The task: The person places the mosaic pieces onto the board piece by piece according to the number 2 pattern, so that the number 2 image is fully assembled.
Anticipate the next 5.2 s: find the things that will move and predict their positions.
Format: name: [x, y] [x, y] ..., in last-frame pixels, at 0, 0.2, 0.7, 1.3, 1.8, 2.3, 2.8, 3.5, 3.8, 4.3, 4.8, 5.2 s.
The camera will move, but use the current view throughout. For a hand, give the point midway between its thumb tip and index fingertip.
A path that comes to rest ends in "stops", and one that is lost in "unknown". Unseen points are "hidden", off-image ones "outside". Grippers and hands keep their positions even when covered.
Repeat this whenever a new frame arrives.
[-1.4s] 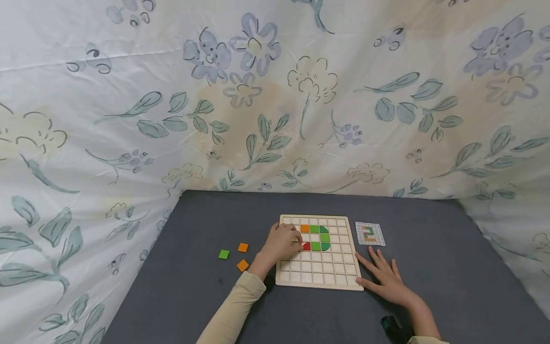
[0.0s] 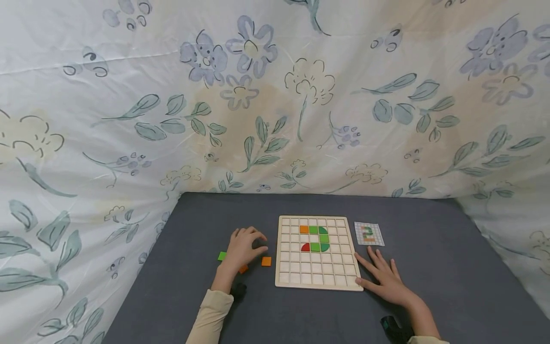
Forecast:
green square mosaic tile: [222, 256] [222, 256] [222, 256] [222, 256] [223, 256] [224, 254] [233, 248] [245, 247] [251, 248] [264, 250] [275, 251] [288, 254]
left hand: [268, 247] [261, 249] [242, 251] [226, 255] [222, 258] [222, 257] [232, 252] [245, 252] [250, 252] [263, 254] [276, 255] [288, 257]

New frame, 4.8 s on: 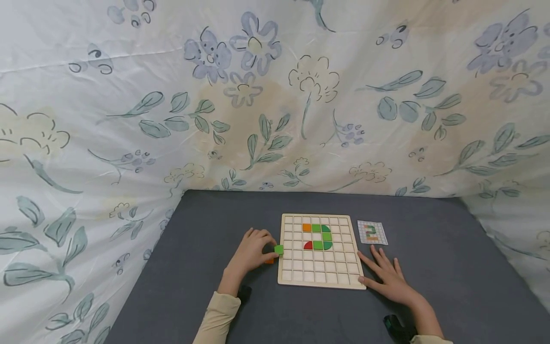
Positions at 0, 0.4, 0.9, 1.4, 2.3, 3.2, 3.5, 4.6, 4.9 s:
green square mosaic tile: [278, 248] [290, 252] [301, 254] [307, 254] stops
left hand: [279, 253] [291, 255] [303, 256] [308, 255] [306, 254] [274, 246] [263, 247] [245, 248] [245, 247]

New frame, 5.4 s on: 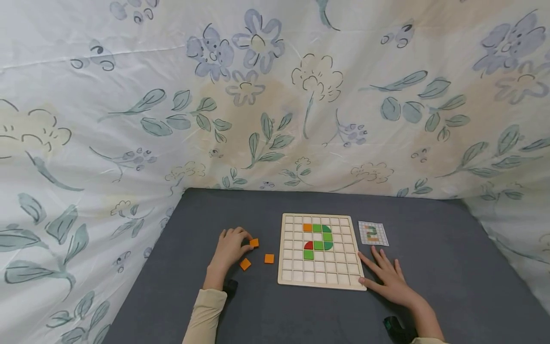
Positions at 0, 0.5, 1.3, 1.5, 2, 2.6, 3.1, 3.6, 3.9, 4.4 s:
orange square mosaic tile: [254, 243] [269, 245] [291, 257] [295, 260] [306, 265] stops
left hand: [255, 245] [270, 248] [292, 259] [296, 262] [307, 266] [310, 267] [308, 267] [300, 265] [295, 261] [280, 255]

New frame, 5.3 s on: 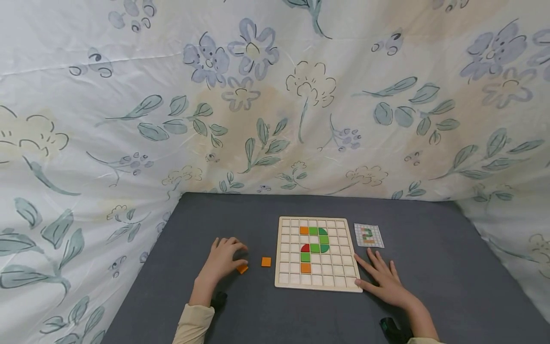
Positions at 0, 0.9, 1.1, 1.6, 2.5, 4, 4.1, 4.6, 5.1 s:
orange square mosaic tile: [242, 269] [242, 268] [243, 269] [247, 267] [262, 261] [290, 260] [293, 261] [303, 264] [313, 267]
left hand: [249, 259] [242, 269] [243, 270] [246, 270] [261, 263] [291, 263] [293, 263] [303, 266] [314, 268]

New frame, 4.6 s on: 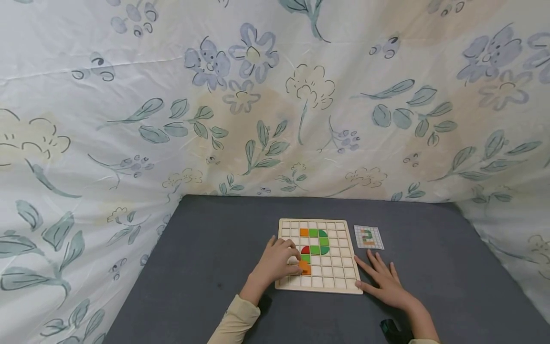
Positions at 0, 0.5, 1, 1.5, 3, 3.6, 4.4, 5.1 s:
orange square mosaic tile: [303, 266] [314, 269] stops
orange square mosaic tile: [267, 264] [267, 264] [267, 264] [267, 264] [267, 264] [267, 264] [269, 260] [282, 259]
left hand: [304, 267] [314, 270] [317, 272] [317, 272] [272, 267] [265, 268] [268, 264] [282, 261]

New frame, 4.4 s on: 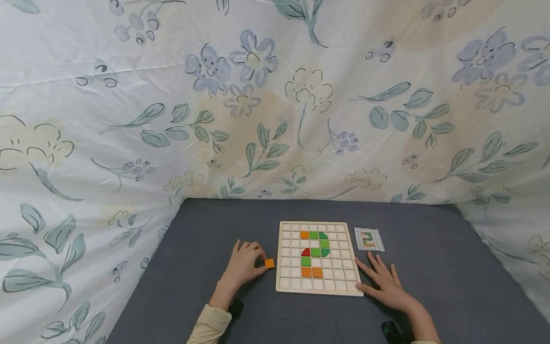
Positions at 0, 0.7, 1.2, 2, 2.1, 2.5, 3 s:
orange square mosaic tile: [269, 263] [282, 262] [292, 263] [308, 268] [311, 269] [320, 272] hidden
left hand: [268, 267] [282, 264] [291, 265] [308, 270] [310, 271] [319, 274] unknown

